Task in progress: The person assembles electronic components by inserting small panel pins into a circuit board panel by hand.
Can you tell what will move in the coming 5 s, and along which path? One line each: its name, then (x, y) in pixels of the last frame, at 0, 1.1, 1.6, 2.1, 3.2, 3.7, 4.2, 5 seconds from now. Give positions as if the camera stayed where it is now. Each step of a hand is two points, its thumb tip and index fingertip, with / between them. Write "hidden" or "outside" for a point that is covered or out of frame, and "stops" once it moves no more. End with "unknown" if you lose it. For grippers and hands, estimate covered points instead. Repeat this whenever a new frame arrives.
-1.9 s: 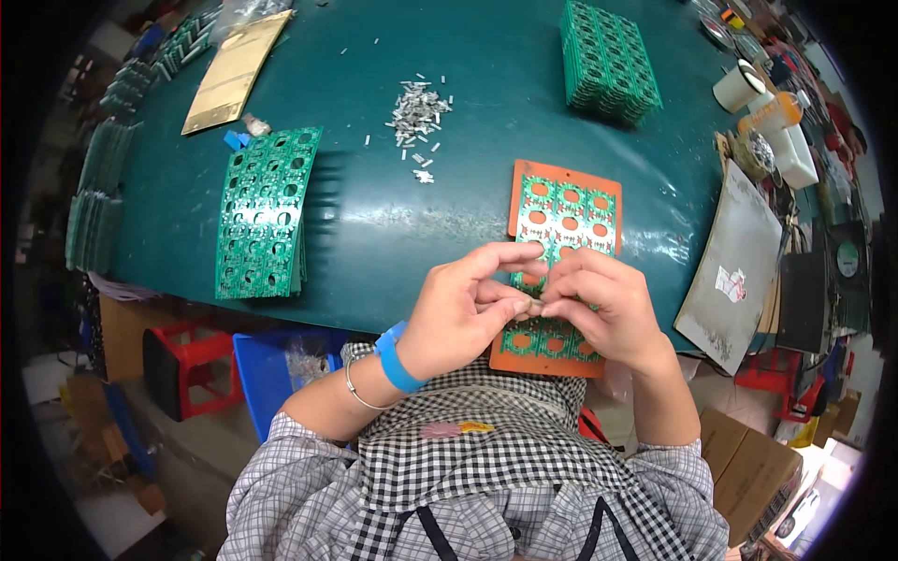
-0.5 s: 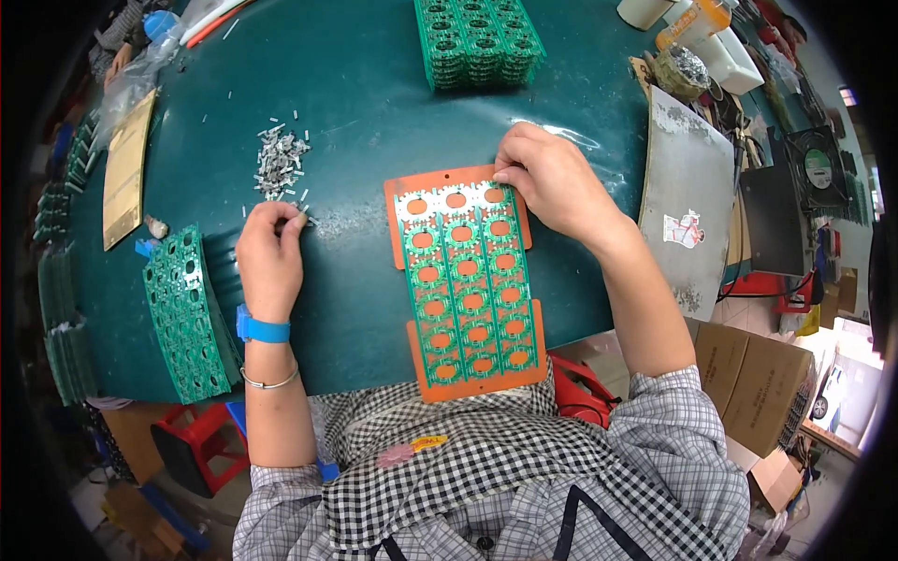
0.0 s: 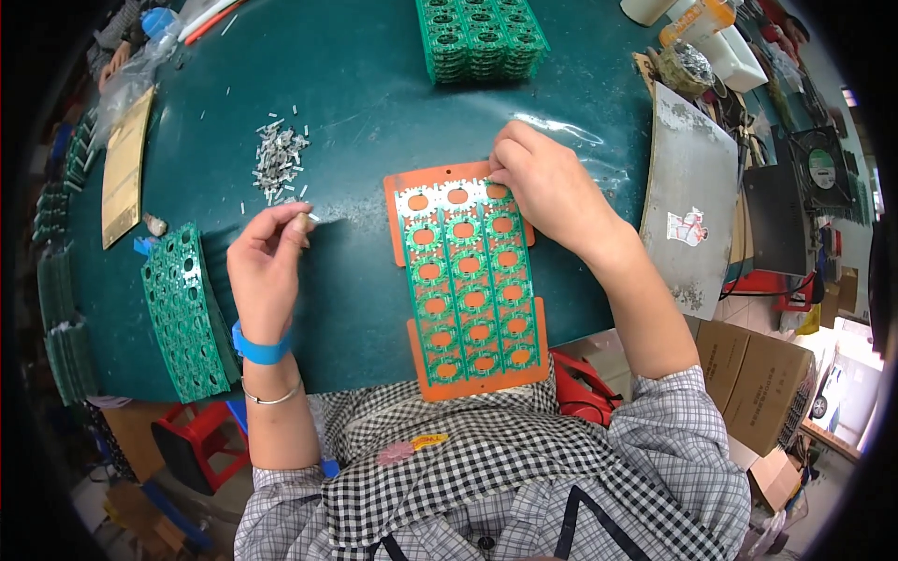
left hand: (301, 220)/(310, 207) (378, 266)/(375, 235) (388, 275)/(386, 256) (395, 279)/(392, 266) (311, 217)/(305, 204) (299, 213)/(291, 215) (301, 217)/(305, 205) (403, 298)/(403, 273)
right hand: (502, 177)/(506, 165) (527, 206)/(534, 201) (526, 205)/(530, 198) (519, 212)/(517, 198) (530, 230)/(536, 223) (524, 240)/(528, 234) (516, 239)/(521, 233) (478, 270)/(481, 261)

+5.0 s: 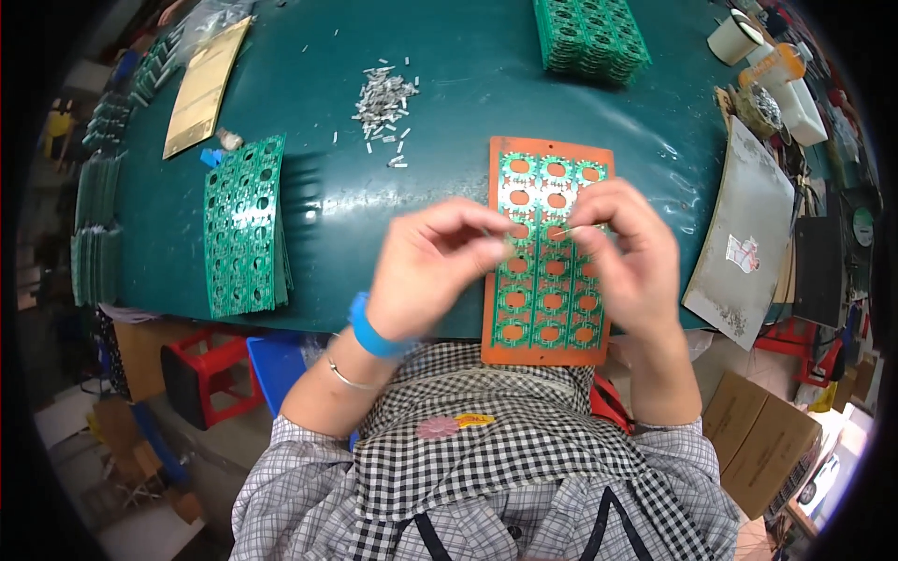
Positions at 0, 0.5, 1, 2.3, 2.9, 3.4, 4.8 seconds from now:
left hand: (499, 244)/(504, 221) (395, 163)/(386, 160) (414, 178)/(421, 172) (523, 274)/(532, 262) (551, 302)/(552, 294) (516, 276)/(515, 275) (554, 323)/(559, 312)
right hand: (575, 233)/(581, 223) (615, 241)/(620, 233) (609, 254)/(615, 248) (553, 276)/(567, 270) (565, 299)/(576, 287) (601, 285)/(610, 280) (567, 326)/(578, 318)

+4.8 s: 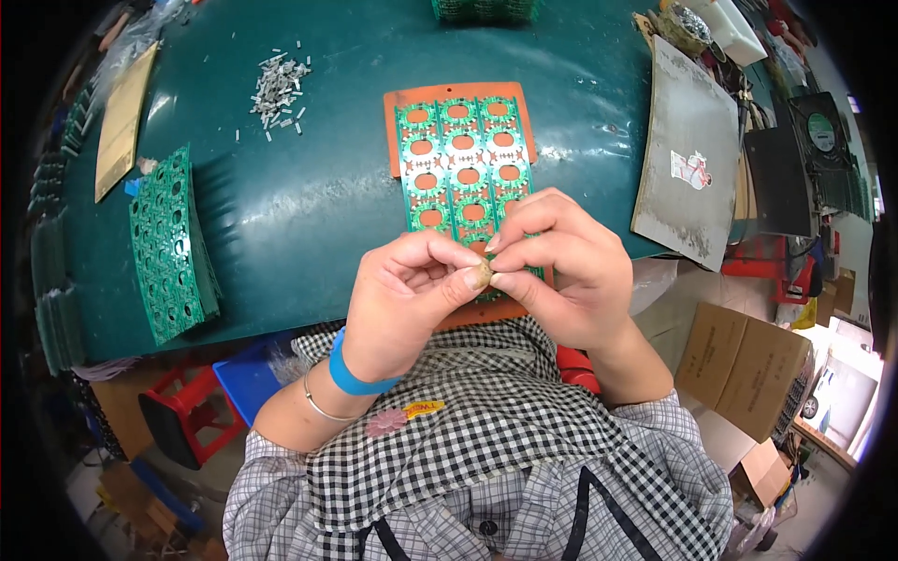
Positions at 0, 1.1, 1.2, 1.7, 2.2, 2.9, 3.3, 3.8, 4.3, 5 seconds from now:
green circuit board panel on orange jig: (470, 198) (470, 198) (470, 198) (489, 200) (542, 141) (462, 206) stops
handful of small grey pins: hidden hidden hidden hidden hidden hidden hidden hidden (261, 115) (280, 148)
left hand: (477, 274)/(481, 261) (395, 277)/(399, 262) (440, 329)/(422, 314) (430, 309)/(411, 290) (339, 192)/(345, 154) (425, 245)/(384, 138) (420, 187)/(410, 103) (295, 125)/(279, 98) (254, 112)/(263, 99) (272, 108)/(291, 98)
right hand: (496, 275)/(504, 263) (539, 269)/(544, 264) (543, 224)/(544, 205) (547, 80)/(555, 105) (623, 225)/(610, 227) (464, 245)/(456, 232) (446, 193)/(447, 182) (470, 91)/(467, 93) (442, 107)/(449, 108) (427, 114)/(431, 112)

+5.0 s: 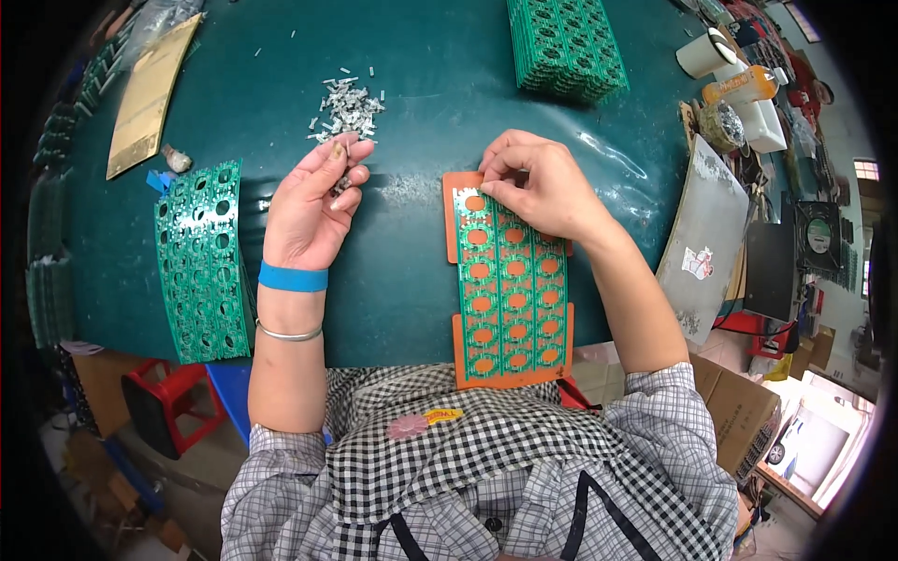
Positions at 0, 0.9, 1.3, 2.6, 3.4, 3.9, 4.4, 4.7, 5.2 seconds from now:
handful of small grey pins: (341, 184) (392, 250) (407, 252) (380, 247) (393, 249) (397, 247) hidden hidden hidden
left hand: (339, 140)/(357, 131) (413, 214)/(422, 211) (448, 237)/(455, 229) (380, 215)/(401, 192) (387, 211)/(416, 203) (379, 208)/(407, 194) (405, 196)/(425, 192) (404, 202)/(423, 196) (378, 202)/(393, 191)
right hand: (493, 183)/(497, 182) (484, 188)/(485, 181) (466, 228)/(466, 219) (502, 216)/(509, 212) (478, 234)/(481, 218) (421, 239)/(419, 231) (430, 206)/(437, 201) (520, 238)/(525, 229) (517, 266)/(516, 262)

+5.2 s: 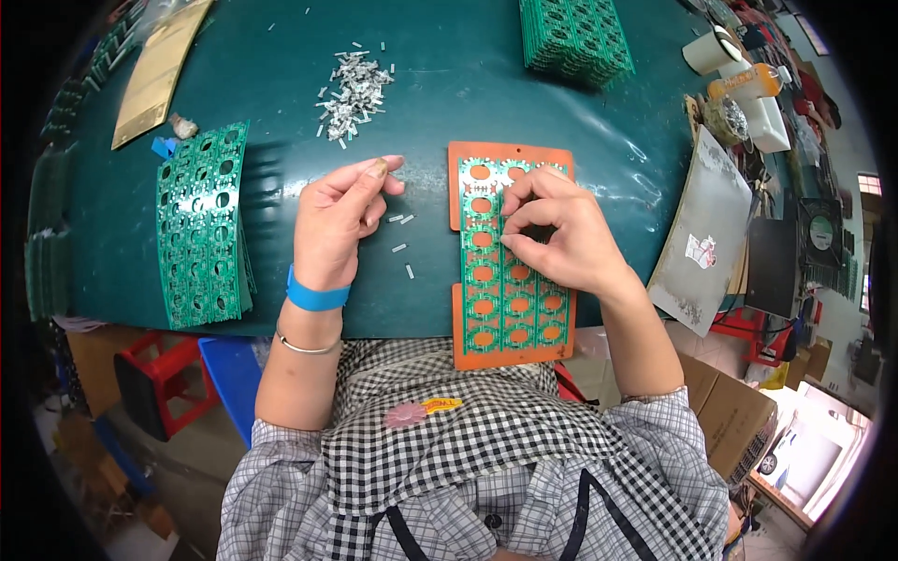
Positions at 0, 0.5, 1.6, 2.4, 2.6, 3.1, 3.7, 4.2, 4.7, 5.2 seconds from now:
left hand: (383, 166)/(398, 158) (380, 171)/(383, 170) (446, 227)/(442, 215) (377, 178)/(396, 163) (377, 174)/(399, 169) (384, 181)/(412, 170) (394, 194)/(416, 179) (416, 210)/(433, 199) (415, 216)/(433, 200) (420, 216)/(437, 198)
right hand: (520, 238)/(519, 234) (511, 227)/(512, 223) (472, 227)/(478, 212) (508, 260)/(515, 258) (507, 259)/(514, 254) (507, 258)/(510, 251) (502, 254)/(501, 242) stops

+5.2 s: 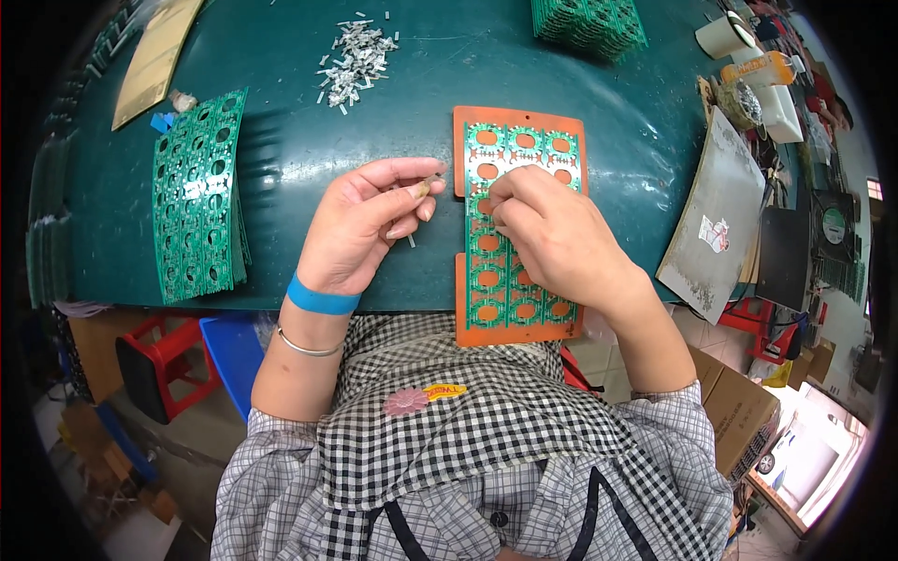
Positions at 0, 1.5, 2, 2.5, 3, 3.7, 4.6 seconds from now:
left hand: (423, 182)/(441, 165) (444, 203)/(465, 172) (455, 195)/(466, 190) (420, 191)/(428, 190) (412, 191)/(420, 189) (419, 195)/(428, 196) (458, 226)/(462, 224)
right hand: (511, 225)/(508, 214) (484, 183)/(488, 178) (487, 183)/(491, 176) (535, 237)/(538, 233) (512, 262)/(518, 260) (508, 260)/(511, 256) (492, 265)/(500, 244)

